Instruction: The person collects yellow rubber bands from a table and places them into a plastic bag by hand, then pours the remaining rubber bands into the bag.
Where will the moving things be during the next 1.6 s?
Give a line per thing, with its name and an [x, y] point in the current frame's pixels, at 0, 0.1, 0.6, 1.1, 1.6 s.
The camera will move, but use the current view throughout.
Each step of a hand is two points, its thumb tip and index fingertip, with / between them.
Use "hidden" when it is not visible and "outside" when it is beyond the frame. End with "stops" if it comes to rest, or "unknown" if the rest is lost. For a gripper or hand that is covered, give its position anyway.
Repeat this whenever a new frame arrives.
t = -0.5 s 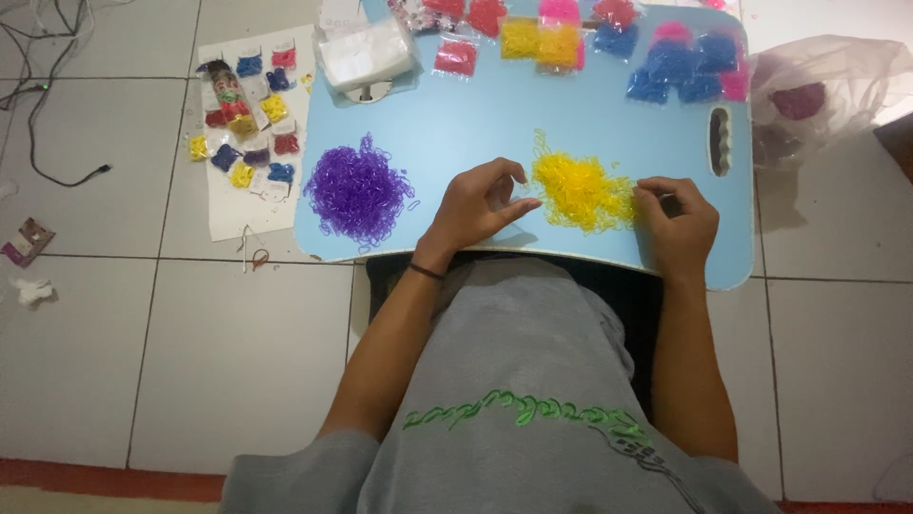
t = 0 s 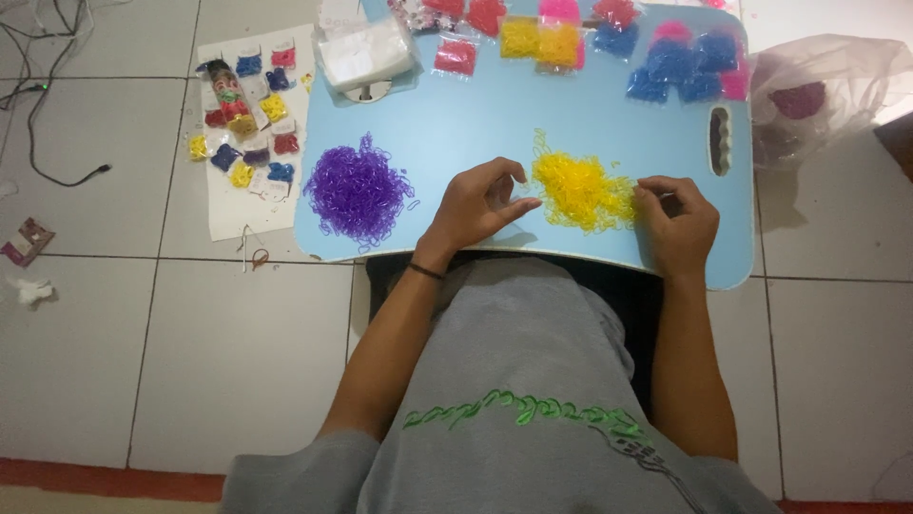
small pinch of yellow rubber bands: [633, 187] [635, 186] [610, 174] [514, 181] hidden
right hand: [644, 191]/[646, 185] [645, 190]/[646, 181] [614, 175]/[614, 171] [515, 179]/[524, 179] [493, 184]/[505, 186]

